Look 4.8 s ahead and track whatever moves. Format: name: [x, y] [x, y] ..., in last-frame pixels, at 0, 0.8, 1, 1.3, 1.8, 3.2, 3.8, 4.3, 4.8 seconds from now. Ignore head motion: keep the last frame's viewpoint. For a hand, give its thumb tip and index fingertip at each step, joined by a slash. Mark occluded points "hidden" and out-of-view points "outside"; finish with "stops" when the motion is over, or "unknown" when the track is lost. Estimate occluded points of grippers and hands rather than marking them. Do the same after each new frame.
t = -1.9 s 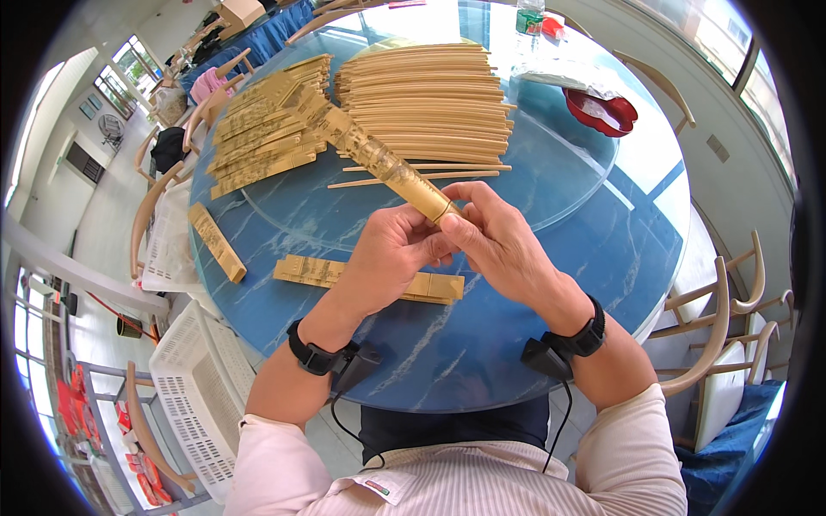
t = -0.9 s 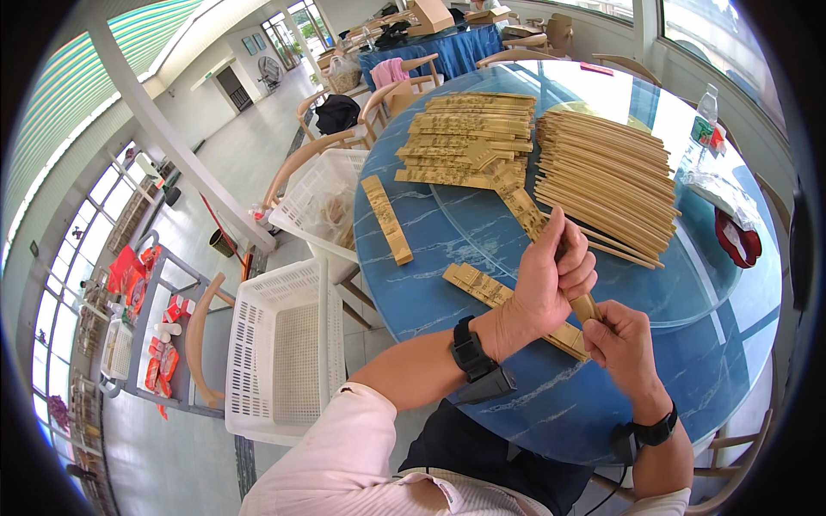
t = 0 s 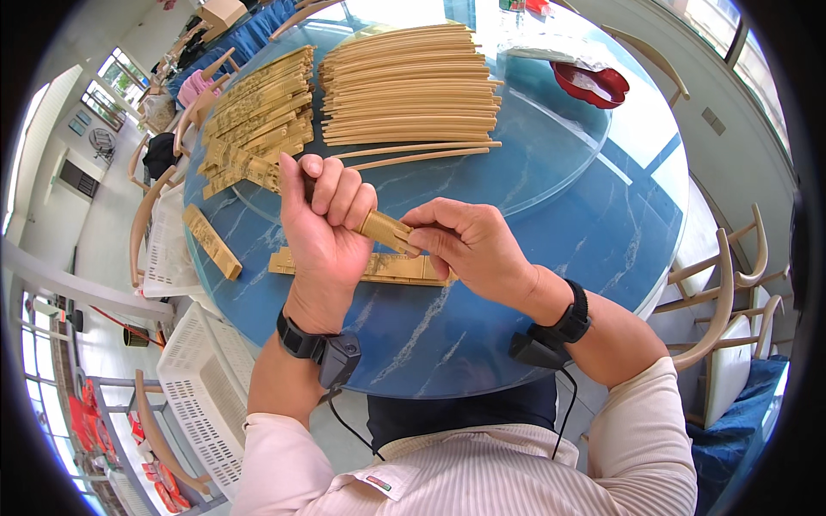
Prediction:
gold printed paper sleeve with chopsticks: [307, 195] [318, 189] [344, 159] [358, 145] [213, 66] hidden hidden hidden hidden
pair of wooden chopsticks: [413, 155] [413, 155] [413, 155] [413, 155] [413, 155] [420, 177] [497, 180] [505, 153] [486, 169]
left hand: [276, 153]/[306, 175] [300, 153]/[338, 174] [375, 154]/[387, 150] [396, 162]/[391, 152] [254, 57]/[257, 60] [348, 202]/[344, 195] [310, 166]/[309, 162] [397, 293]/[390, 253] [397, 286]/[400, 251]
right hand: [414, 232]/[402, 230] [413, 243]/[412, 238] [428, 219]/[431, 229] [435, 198]/[442, 213] [428, 199]/[438, 203] [460, 154]/[461, 147] [432, 171]/[452, 169] [484, 121]/[477, 154] [453, 147]/[459, 171]

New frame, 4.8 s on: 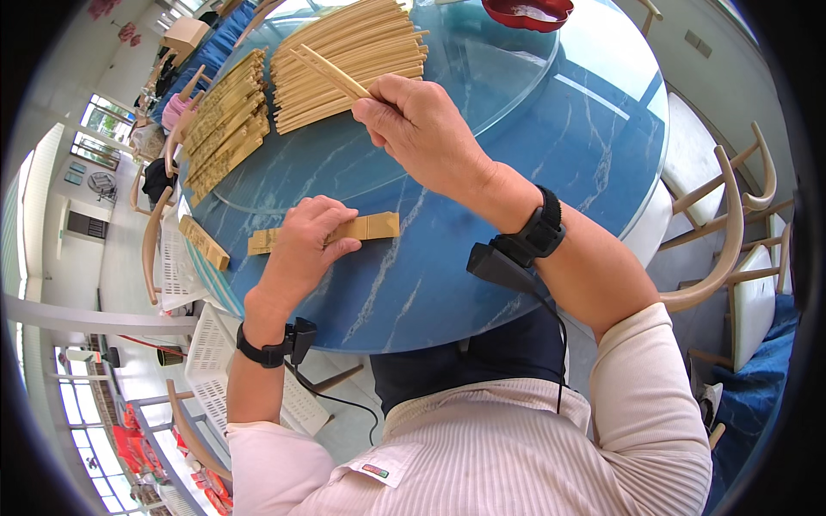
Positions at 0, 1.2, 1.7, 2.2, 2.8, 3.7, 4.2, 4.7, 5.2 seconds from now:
pair of wooden chopsticks: [387, 114] [387, 87] [361, 124] [357, 131] [365, 138] [343, 160] [355, 184] [295, 186] [287, 183]
gold printed paper chopstick sleeve: [324, 232] [276, 123] [227, 148] [217, 158] [253, 138] [274, 105] [281, 130] [234, 176] [263, 168]
left hand: [357, 246]/[353, 212] [291, 122]/[303, 122] [241, 151]/[242, 130] [230, 162]/[228, 135] [277, 146]/[282, 133] [320, 144]/[325, 149] [291, 131]/[315, 122] [205, 155]/[218, 158] [242, 142]/[259, 149]
right hand: [355, 103]/[373, 124] [386, 94]/[380, 99] [365, 136]/[376, 130] [364, 146]/[371, 136] [366, 150]/[370, 143] [343, 180]/[354, 190] [356, 223]/[352, 185] [353, 209]/[356, 215] [350, 209]/[353, 220]

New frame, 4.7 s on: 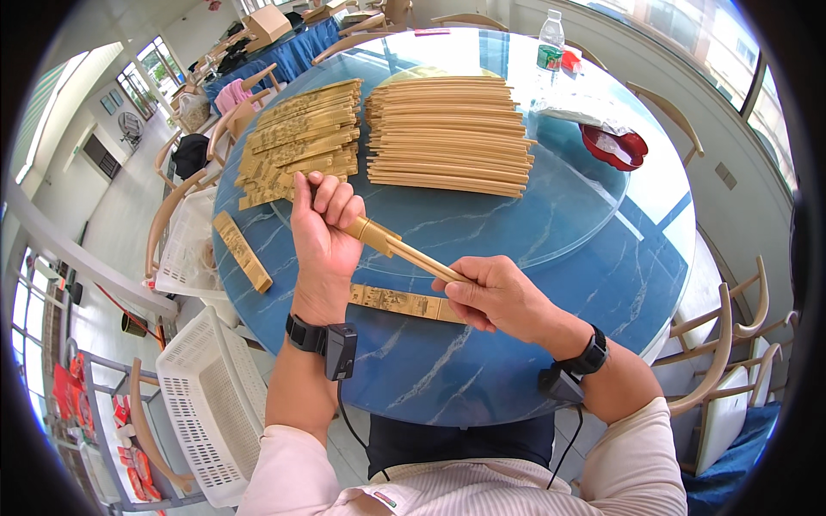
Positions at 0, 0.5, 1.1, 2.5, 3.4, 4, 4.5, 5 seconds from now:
pair of wooden chopsticks: [413, 255] [404, 249] [386, 241] hidden hidden hidden hidden hidden
gold printed paper chopstick sleeve: [320, 206] [362, 215] [356, 223] [344, 169] hidden hidden hidden hidden
pair of wooden chopsticks: hidden hidden hidden hidden [464, 196] [464, 196] [471, 209] [469, 223]
left hand: [299, 171]/[317, 183] [350, 179]/[371, 197] [320, 174]/[339, 188] [398, 191]/[392, 181] [347, 172]/[345, 171] [405, 197]/[404, 190] [406, 208]/[408, 199] [403, 228]/[400, 217]
right hand: [448, 292]/[442, 295] [444, 290]/[439, 299] [454, 274]/[438, 268] [464, 250]/[469, 252] [453, 255]/[458, 257] [448, 264]/[453, 265] [443, 266]/[450, 266] [442, 268]/[450, 266]

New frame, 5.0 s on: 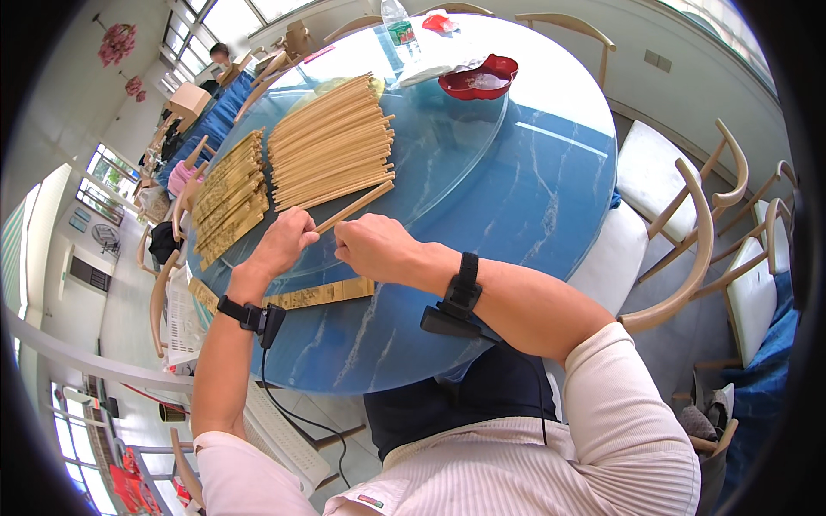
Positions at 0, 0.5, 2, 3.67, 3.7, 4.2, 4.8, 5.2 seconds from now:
pair of wooden chopsticks: [346, 212] [357, 205] [346, 219] [343, 210] [343, 211] [346, 219] [324, 237] [329, 231]
gold printed paper chopstick sleeve: [316, 295] [316, 295] [310, 293] [228, 221] [228, 221] [255, 210] [246, 195] [285, 185]
left hand: [314, 237]/[307, 229] [312, 235]/[307, 230] [332, 305]/[330, 276] [248, 223]/[248, 217] [247, 223]/[248, 217] [269, 218]/[275, 226] [256, 214]/[263, 213] [324, 223]/[329, 224]
right hand: [342, 257]/[351, 253] [314, 236]/[317, 223] [328, 225]/[350, 231] [349, 214]/[351, 214] [349, 215]/[350, 215] [347, 221]/[353, 221] [334, 245]/[348, 261] [330, 245]/[344, 250]

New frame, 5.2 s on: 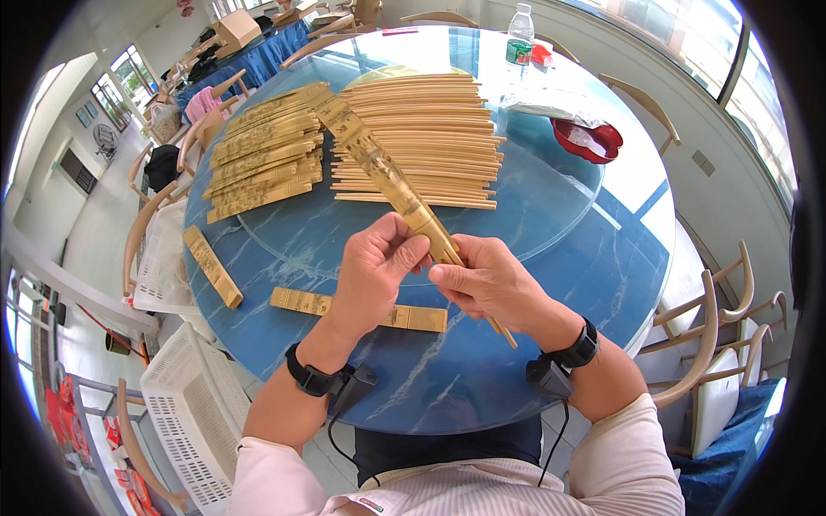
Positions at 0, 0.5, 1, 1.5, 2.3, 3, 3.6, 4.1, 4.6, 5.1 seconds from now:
pair of wooden chopsticks: [452, 261] [445, 270] [395, 228] [391, 227] [383, 224] hidden hidden hidden hidden hidden
gold printed paper chopstick sleeve: [381, 170] [371, 183] [304, 175] [353, 187] [346, 196] [339, 200] [321, 232] [362, 199] [239, 136] hidden
left hand: [423, 238]/[426, 240] [422, 230]/[425, 222] [343, 186]/[352, 183] [398, 212]/[403, 206] [367, 203]/[377, 199] [370, 204]/[383, 202] [296, 188]/[320, 206] [396, 211]/[395, 207] [255, 128]/[257, 129] [251, 193]/[252, 199]
right hand: [427, 268]/[430, 274] [418, 294]/[420, 255] [438, 261]/[432, 268] [437, 261]/[434, 270] [435, 251]/[425, 247] [437, 250]/[429, 261] [428, 271]/[429, 287] [444, 240]/[445, 257] [432, 248]/[437, 259] [428, 248]/[431, 254]

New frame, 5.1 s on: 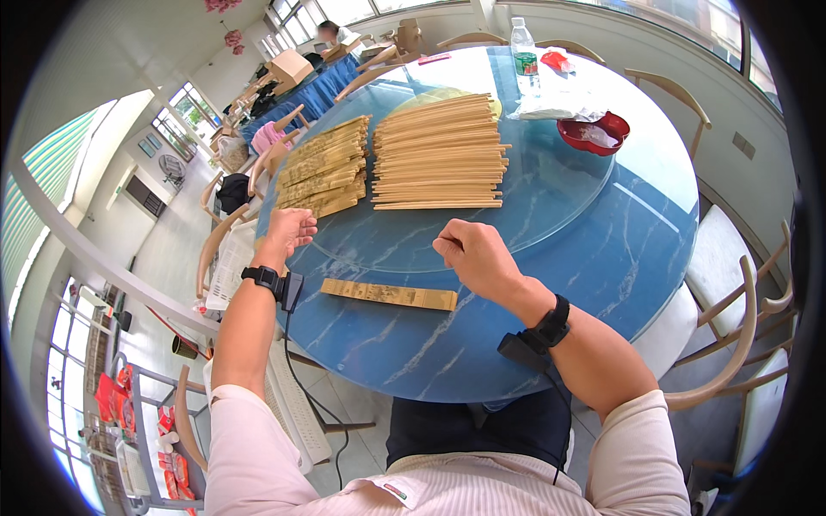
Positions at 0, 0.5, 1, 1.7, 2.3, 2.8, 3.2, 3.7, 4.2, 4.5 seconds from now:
pair of wooden chopsticks: [438, 205] [438, 205] [449, 209] [461, 236] [473, 254] [499, 246] [494, 211] [468, 246] [480, 233] [468, 227]
gold printed paper chopstick sleeve: [388, 295] [388, 295] [388, 295] [388, 295] [388, 295] [388, 295] [388, 295] [388, 287] [416, 226] [407, 212]
left hand: [309, 210]/[310, 214] [353, 217]/[351, 211] [396, 217]/[397, 208] [397, 244]/[395, 238] [363, 236]/[369, 226] [381, 262]/[384, 247] [413, 318]/[421, 285] [406, 304]/[411, 276] [421, 276]/[418, 260] [405, 217]/[415, 222]
right hand: [438, 241]/[444, 247] [443, 255]/[457, 259] [434, 265]/[451, 267] [427, 247]/[433, 233] [420, 254]/[427, 248] [425, 219]/[441, 221] [468, 180]/[457, 200] [430, 236]/[443, 247] [443, 221]/[454, 214] [446, 213]/[453, 213]

